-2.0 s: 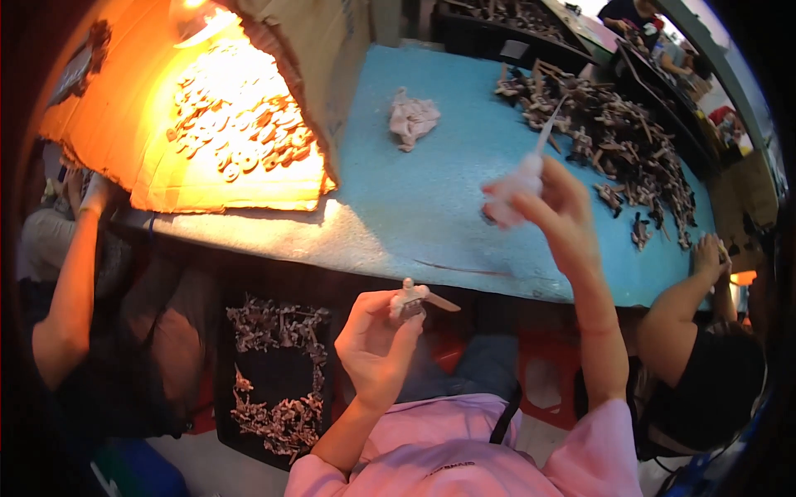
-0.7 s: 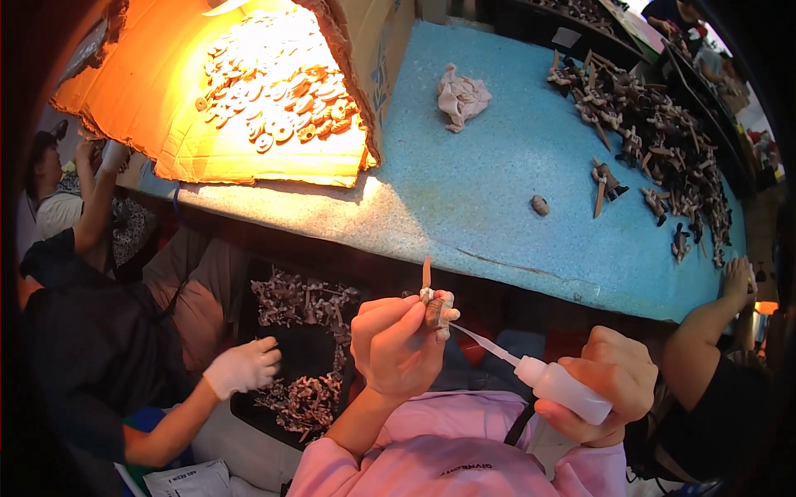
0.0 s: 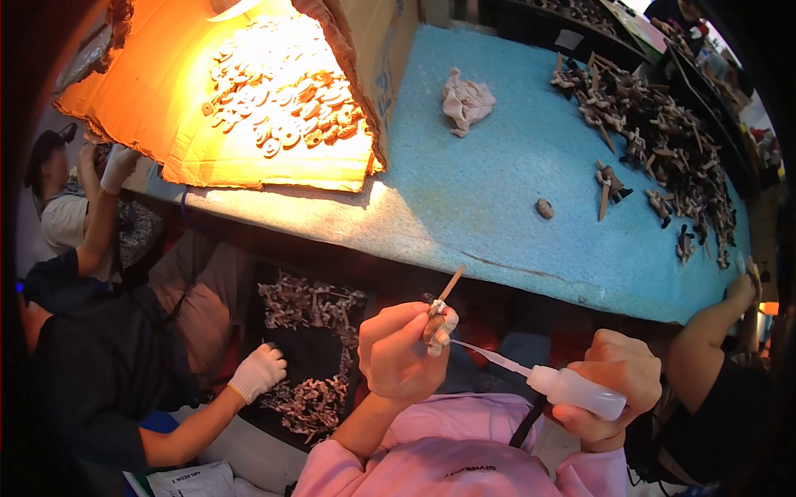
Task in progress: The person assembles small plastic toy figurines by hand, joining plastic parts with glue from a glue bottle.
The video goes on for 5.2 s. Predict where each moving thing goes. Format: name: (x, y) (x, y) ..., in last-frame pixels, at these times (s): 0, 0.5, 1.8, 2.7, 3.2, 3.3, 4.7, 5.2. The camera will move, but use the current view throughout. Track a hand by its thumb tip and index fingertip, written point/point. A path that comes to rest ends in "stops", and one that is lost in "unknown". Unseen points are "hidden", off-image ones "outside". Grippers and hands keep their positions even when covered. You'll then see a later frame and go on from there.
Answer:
white glue bottle with long nozzle: (575, 390) (573, 395) (570, 393) (566, 403) (566, 401) (563, 401) (555, 153) (555, 153)
brown toy figurine with sword: (438, 327) (441, 333) (440, 340) (438, 332) (438, 334) (438, 334) (426, 313) (459, 310)
small gray plastic collar piece: (545, 209) (545, 209) (545, 209) (545, 209) (545, 209) (545, 209) (548, 208) (543, 300)
left hand: (441, 325)/(421, 315) (455, 338)/(424, 323) (448, 329)/(425, 328) (442, 329)/(423, 328) (450, 338)/(424, 326) (449, 337)/(423, 326) (439, 328)/(419, 308) (459, 311)/(448, 306)
right hand: (532, 407)/(572, 371) (536, 428)/(574, 379) (533, 424)/(573, 375) (530, 430)/(566, 386) (529, 432)/(566, 386) (528, 430)/(564, 384) (551, 219)/(544, 206) (545, 300)/(530, 281)

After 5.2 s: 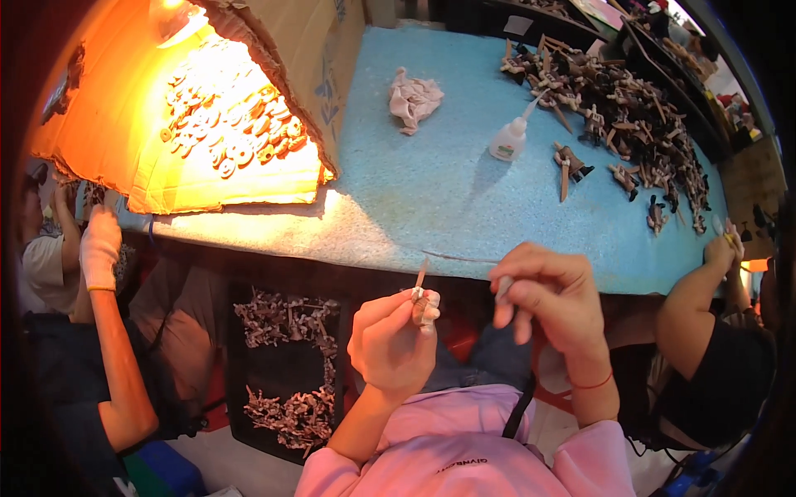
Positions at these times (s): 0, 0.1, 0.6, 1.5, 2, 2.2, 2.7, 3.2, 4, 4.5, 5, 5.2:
brown toy figurine with sword: (424, 308) (429, 311) (435, 320) (444, 321) (459, 318) (463, 318) (461, 322) (462, 330) (491, 350) (478, 336) (468, 329) (475, 326)
small gray plastic collar piece: (502, 291) (488, 313) (461, 329) (460, 327) (474, 332) (480, 331) (477, 336) (477, 352) (500, 364) (487, 348) (476, 349) (476, 347)
left hand: (426, 309)/(411, 306) (431, 307)/(417, 308) (436, 308)/(419, 317) (427, 312)/(427, 315) (458, 344)/(443, 306) (460, 338)/(445, 302) (462, 339)/(445, 311) (464, 357)/(452, 316) (479, 371)/(495, 325) (464, 355)/(479, 301) (453, 356)/(425, 259) (465, 353)/(437, 258)
right hand: (510, 289)/(492, 271) (494, 313)/(476, 296) (469, 328)/(461, 313) (468, 326)/(473, 319) (481, 331)/(502, 324) (490, 328)/(502, 324) (488, 332)/(504, 326) (490, 344)/(504, 337) (512, 363)/(509, 325) (493, 351)/(494, 300) (499, 348)/(498, 282) (491, 344)/(487, 291)

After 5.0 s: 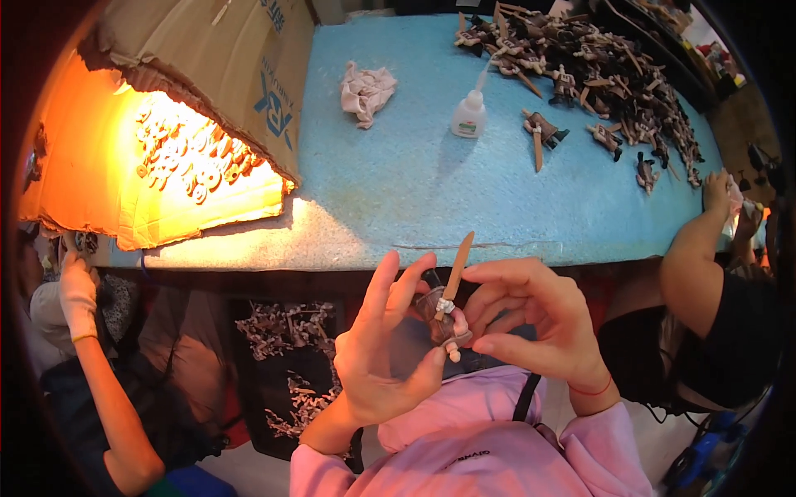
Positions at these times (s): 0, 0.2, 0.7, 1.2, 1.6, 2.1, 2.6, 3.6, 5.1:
brown toy figurine with sword: (444, 322) (451, 317) (438, 319) (455, 315) (468, 327) (471, 333) (475, 333) (464, 318) (472, 332)
small gray plastic collar piece: (455, 342) (455, 339) (413, 317) (432, 313) (443, 323) (444, 326) (445, 319) (448, 304) (469, 346)
left hand: (435, 350)/(388, 255) (447, 346)/(401, 252) (395, 319)/(455, 269) (387, 323)/(413, 290) (441, 342)/(435, 311) (440, 336)/(438, 310) (442, 344)/(453, 322) (441, 311)/(447, 292) (483, 360)/(466, 309)
right hand: (480, 339)/(469, 269) (471, 335)/(458, 280) (476, 328)/(494, 262) (465, 343)/(481, 306) (471, 352)/(487, 311) (473, 354)/(491, 322) (474, 352)/(491, 322) (471, 333)/(484, 315) (482, 349)/(464, 275)

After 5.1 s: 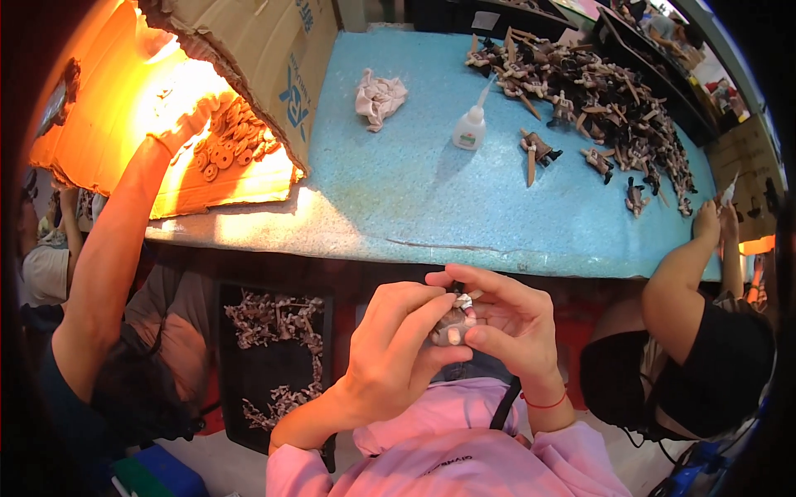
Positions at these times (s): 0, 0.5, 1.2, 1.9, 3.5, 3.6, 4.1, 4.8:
brown toy figurine with sword: (454, 322) (473, 313) (490, 309) (504, 295) (483, 301) (485, 304) (496, 295) (512, 290)
small gray plastic collar piece: (450, 335) (480, 326) (507, 316) (524, 305) hidden hidden hidden (519, 308)
left hand: (462, 352)/(449, 298) (476, 336)/(470, 293) (484, 330)/(492, 291) (514, 319)/(520, 274) (496, 323)/(481, 269) (496, 325)/(484, 273) (490, 315)/(474, 256) (502, 314)/(499, 253)
right hand: (462, 337)/(450, 269) (485, 320)/(470, 252) (515, 320)/(474, 259) (539, 311)/(484, 246) (493, 314)/(465, 264) (494, 315)/(464, 268) (514, 315)/(487, 270) (537, 311)/(517, 261)

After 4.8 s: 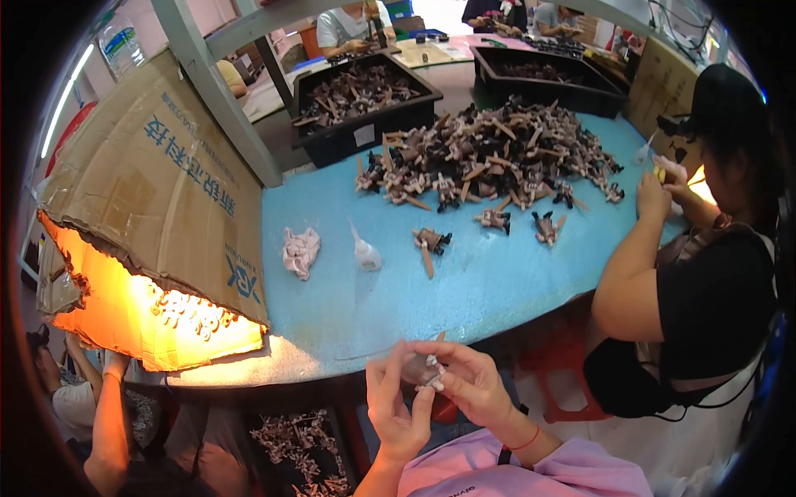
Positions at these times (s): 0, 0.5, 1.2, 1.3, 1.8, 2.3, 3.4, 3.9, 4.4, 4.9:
brown toy figurine with sword: (422, 369) (426, 360) (410, 355) (406, 355) (395, 360) (383, 373) (410, 378) (420, 382) (427, 391) (438, 388)
small gray plastic collar piece: (433, 380) (438, 375) (423, 370) (418, 370) (402, 374) (368, 376) (398, 361) (404, 382) (417, 399) (434, 412)
left hand: (427, 387)/(402, 347) (436, 380)/(399, 335) (418, 375)/(373, 322) (416, 375)/(368, 322) (395, 386)/(335, 325) (336, 379)/(383, 351) (346, 365)/(420, 356) (380, 396)/(433, 370) (414, 420)/(436, 355) (447, 422)/(410, 352)
right hand: (443, 379)/(419, 347) (447, 372)/(423, 333) (433, 367)/(409, 326) (426, 367)/(403, 327) (415, 375)/(390, 332) (420, 377)/(405, 344) (421, 406)/(433, 331) (445, 408)/(454, 339) (448, 393)/(447, 366) (450, 396)/(455, 382)

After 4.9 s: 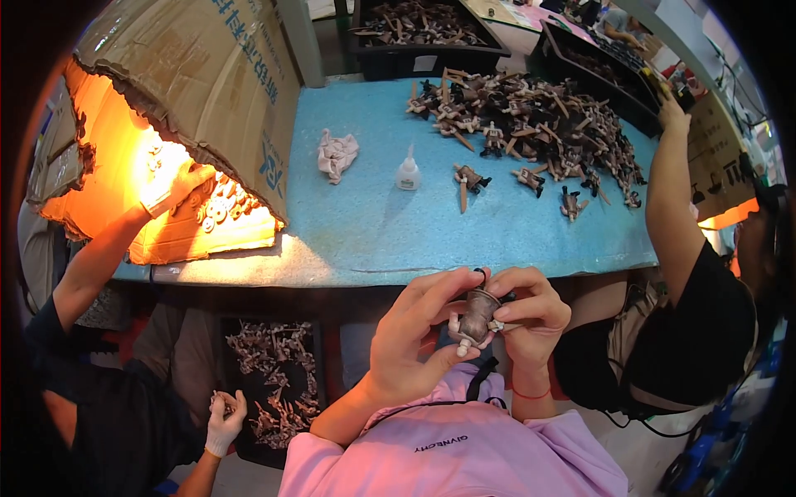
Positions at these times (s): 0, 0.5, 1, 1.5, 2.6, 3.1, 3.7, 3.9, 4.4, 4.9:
white glue bottle with long nozzle: (408, 174) (408, 174) (408, 174) (408, 174) (408, 174) (408, 174) (437, 179) (477, 213) (494, 335) (479, 355)
brown toy figurine with sword: (476, 317) (491, 234) outside hidden hidden hidden hidden hidden hidden hidden
small gray plastic collar piece: (468, 339) (478, 239) hidden hidden hidden hidden hidden hidden hidden hidden
brown toy figurine with sword: (469, 180) (469, 180) (469, 180) (469, 180) (466, 235) (392, 277) (359, 298) (352, 294) (364, 303) (357, 313)
left hand: (473, 351)/(470, 275) (413, 316)/(406, 271) (423, 336)/(424, 308) (434, 362)/(441, 335) (434, 286)/(421, 247) (390, 284)/(396, 267) (354, 303)/(358, 288) (359, 299)/(360, 285) (370, 309)/(347, 288) (366, 317)/(341, 298)
right hand: (479, 328)/(493, 314) (508, 238)/(507, 224) outside (506, 91)/(498, 85) (486, 230)/(464, 216) (439, 249)/(434, 236) (433, 183)/(431, 173) (474, 222)/(468, 215) (489, 355)/(507, 313) (449, 373)/(474, 338)

